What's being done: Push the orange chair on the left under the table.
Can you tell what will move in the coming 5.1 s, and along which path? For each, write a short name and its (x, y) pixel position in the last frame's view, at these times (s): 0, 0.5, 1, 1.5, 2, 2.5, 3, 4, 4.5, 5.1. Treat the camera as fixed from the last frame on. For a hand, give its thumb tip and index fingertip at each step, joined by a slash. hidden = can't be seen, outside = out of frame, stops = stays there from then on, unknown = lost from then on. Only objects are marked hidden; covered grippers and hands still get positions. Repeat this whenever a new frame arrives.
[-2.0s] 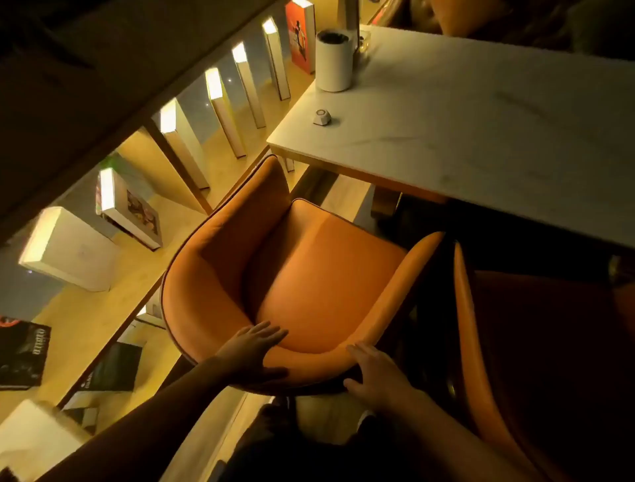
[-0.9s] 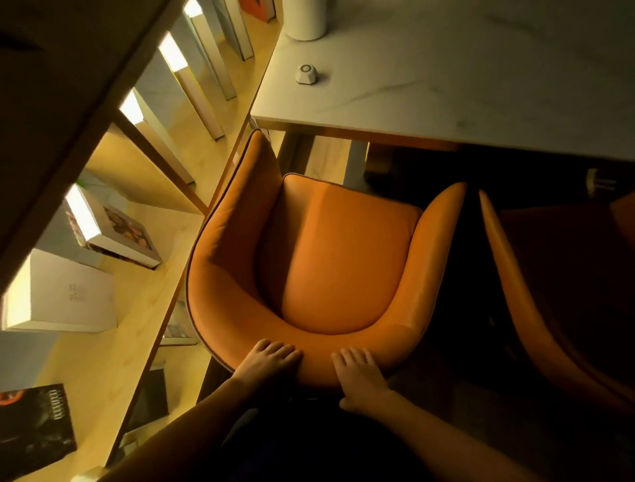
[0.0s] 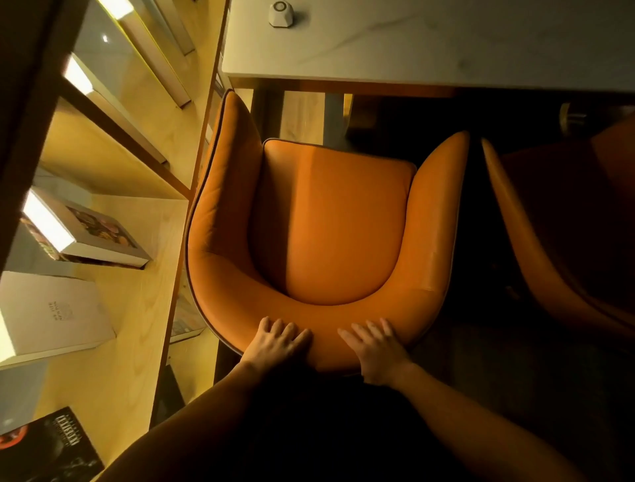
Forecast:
orange leather armchair: (319, 246) (320, 242) (322, 238) (329, 231) (338, 223) (346, 217) (350, 219) (340, 216) (339, 208) (334, 209)
left hand: (285, 362)/(296, 335) (290, 360)/(299, 337) (292, 352)/(300, 330) (303, 346)/(310, 321) (322, 337)/(325, 314) (332, 334)/(337, 309) (332, 340)/(335, 306) (334, 332)/(337, 307) (327, 314)/(327, 297) (324, 318)/(324, 288)
right hand: (343, 373)/(339, 326) (345, 371)/(340, 327) (349, 364)/(343, 322) (361, 356)/(352, 316) (380, 335)/(365, 304) (393, 332)/(376, 295) (399, 333)/(378, 293) (399, 337)/(373, 308) (383, 333)/(368, 306) (370, 330)/(356, 286)

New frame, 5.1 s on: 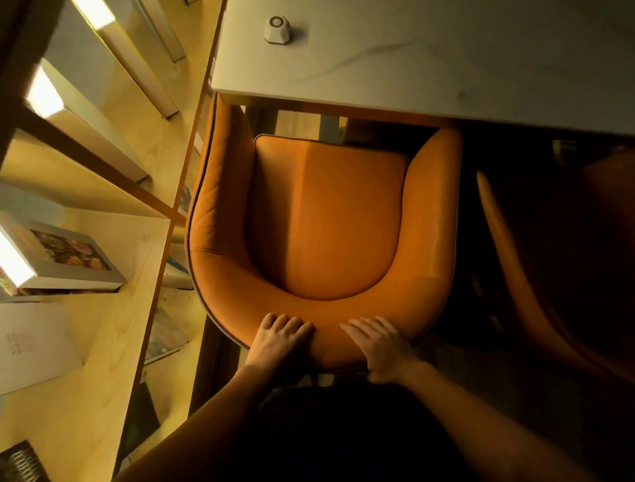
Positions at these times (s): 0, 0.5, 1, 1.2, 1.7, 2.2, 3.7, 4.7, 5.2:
orange leather armchair: (322, 241) (322, 236) (320, 236) (321, 236) (311, 224) (311, 225) (313, 229) (314, 229) (315, 216)
left hand: (306, 358)/(308, 324) (332, 365)/(333, 319) (360, 373)/(342, 327) (341, 368)/(340, 331) (331, 346)/(331, 315) (332, 347)/(330, 314) (348, 353)/(338, 310) (305, 355)/(303, 306) (309, 331)/(303, 289)
right hand: (354, 373)/(341, 324) (443, 312)/(411, 284) (445, 294)/(415, 276) (441, 297)/(414, 278) (430, 274)/(400, 260) (431, 278)/(398, 261) (391, 337)/(379, 288) (332, 357)/(342, 313) (332, 330)/(344, 288)

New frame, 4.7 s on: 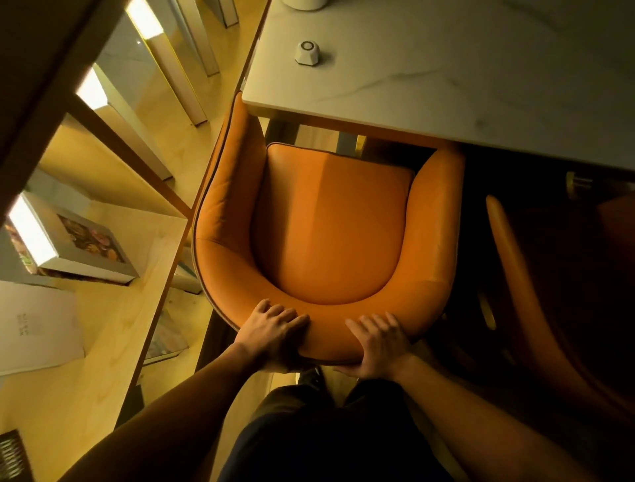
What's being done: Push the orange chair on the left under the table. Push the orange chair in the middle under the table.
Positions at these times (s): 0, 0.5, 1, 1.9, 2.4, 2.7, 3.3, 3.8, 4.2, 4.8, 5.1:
orange leather armchair: (325, 241) (328, 232) (328, 230) (327, 231) (325, 228) (320, 223) (310, 222) stops
left hand: (308, 363)/(310, 314) (315, 339)/(312, 296) (315, 332)/(313, 289) (316, 331)/(313, 289) (321, 338)/(317, 294) (354, 337)/(348, 296) (478, 318)/(463, 281) (599, 351)/(575, 309) (627, 394)/(629, 358) outside outside
right hand: (335, 369)/(349, 325) (338, 341)/(352, 300) (342, 336)/(351, 293) (342, 335)/(350, 294) (340, 335)/(350, 289) (371, 333)/(382, 291) (501, 341)/(515, 306) (596, 373)/(604, 343) outside outside outside

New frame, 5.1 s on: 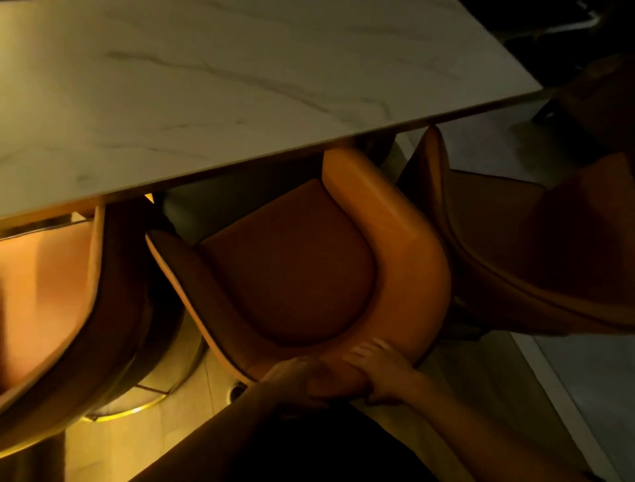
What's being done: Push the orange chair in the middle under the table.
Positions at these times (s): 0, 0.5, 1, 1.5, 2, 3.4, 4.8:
left hand: (326, 400)/(325, 357) (345, 399)/(340, 356) (389, 388)/(360, 344) (399, 374)/(369, 331) (387, 364)/(371, 336) (397, 388)/(377, 356) (340, 423)/(325, 388)
right hand: (365, 398)/(343, 353) (422, 362)/(392, 321) (435, 339)/(396, 315) (438, 329)/(399, 302) (437, 328)/(400, 308) (442, 336)/(402, 320) (405, 384)/(359, 353)

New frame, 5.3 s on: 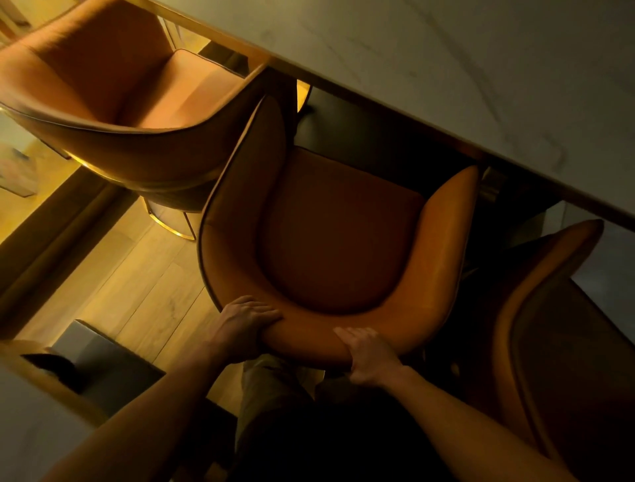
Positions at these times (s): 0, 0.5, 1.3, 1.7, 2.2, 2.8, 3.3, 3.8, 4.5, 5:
left hand: (268, 346)/(284, 315) (268, 379)/(288, 340) (261, 341)/(278, 304) (283, 353)/(295, 307) (284, 363)/(297, 327) (271, 352)/(280, 312) (252, 329)/(265, 292) (245, 328)/(265, 293) (246, 331)/(268, 292) (237, 342)/(260, 301)
right hand: (348, 372)/(334, 323) (359, 389)/(343, 339) (327, 368)/(325, 316) (340, 376)/(336, 320) (348, 382)/(343, 330) (332, 369)/(330, 317) (302, 351)/(310, 305) (306, 354)/(311, 303) (262, 335)/(295, 299) (272, 344)/(295, 306)

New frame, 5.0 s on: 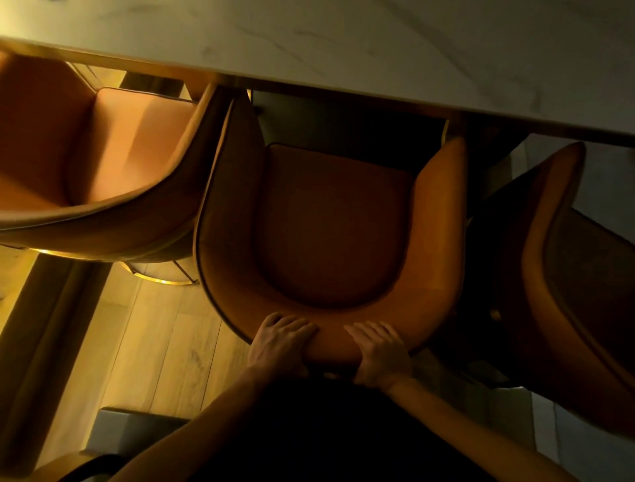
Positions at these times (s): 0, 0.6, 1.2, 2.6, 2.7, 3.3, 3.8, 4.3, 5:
left hand: (314, 388)/(315, 337) (321, 363)/(322, 323) (325, 378)/(325, 333) (339, 281)/(333, 253) (340, 282)/(333, 254) (340, 281)/(334, 251) (291, 277)/(301, 236) (283, 275)/(292, 246) (292, 275)/(300, 244)
right hand: (343, 375)/(347, 327) (348, 361)/(353, 326) (351, 355)/(358, 321) (347, 277)/(360, 251) (349, 276)/(360, 250) (347, 279)/(358, 248) (384, 287)/(380, 244) (376, 293)/(375, 255) (385, 291)/(386, 252)

